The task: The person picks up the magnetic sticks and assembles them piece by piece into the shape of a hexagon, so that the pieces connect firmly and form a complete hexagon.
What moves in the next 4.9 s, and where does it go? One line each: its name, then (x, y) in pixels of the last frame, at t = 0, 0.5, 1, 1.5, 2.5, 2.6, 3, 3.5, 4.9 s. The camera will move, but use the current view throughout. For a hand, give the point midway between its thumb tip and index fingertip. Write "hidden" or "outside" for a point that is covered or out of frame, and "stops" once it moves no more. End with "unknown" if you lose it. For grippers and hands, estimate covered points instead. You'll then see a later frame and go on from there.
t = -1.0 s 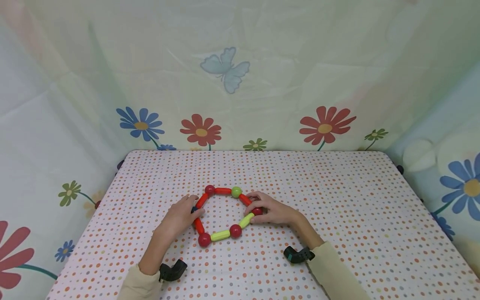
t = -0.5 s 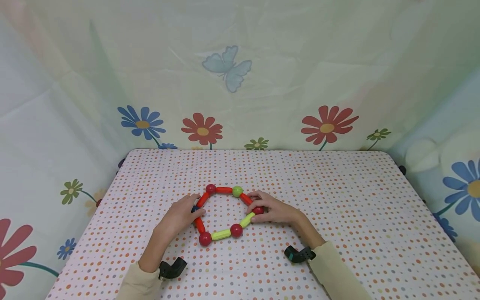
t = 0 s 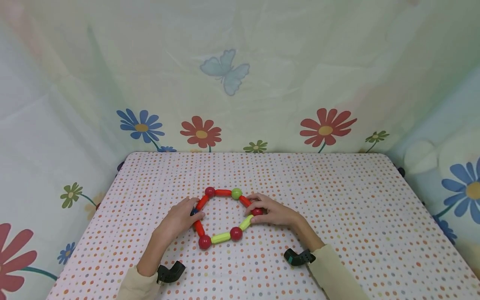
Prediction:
left hand: (212, 207) (214, 205) (214, 206) (216, 205) (216, 205) (216, 205) (216, 205) (220, 204) (226, 197)
right hand: (258, 218) (253, 207) (252, 206) (253, 206) (260, 224) (260, 223) (257, 204) (253, 206) (258, 198)

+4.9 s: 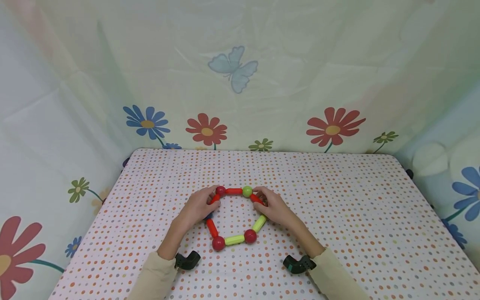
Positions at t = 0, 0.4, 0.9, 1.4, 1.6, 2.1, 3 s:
left hand: (231, 195) (230, 194) (228, 207) (222, 221) (222, 220) (225, 200) (234, 200)
right hand: (263, 197) (263, 198) (258, 222) (256, 239) (257, 240) (260, 212) (268, 194)

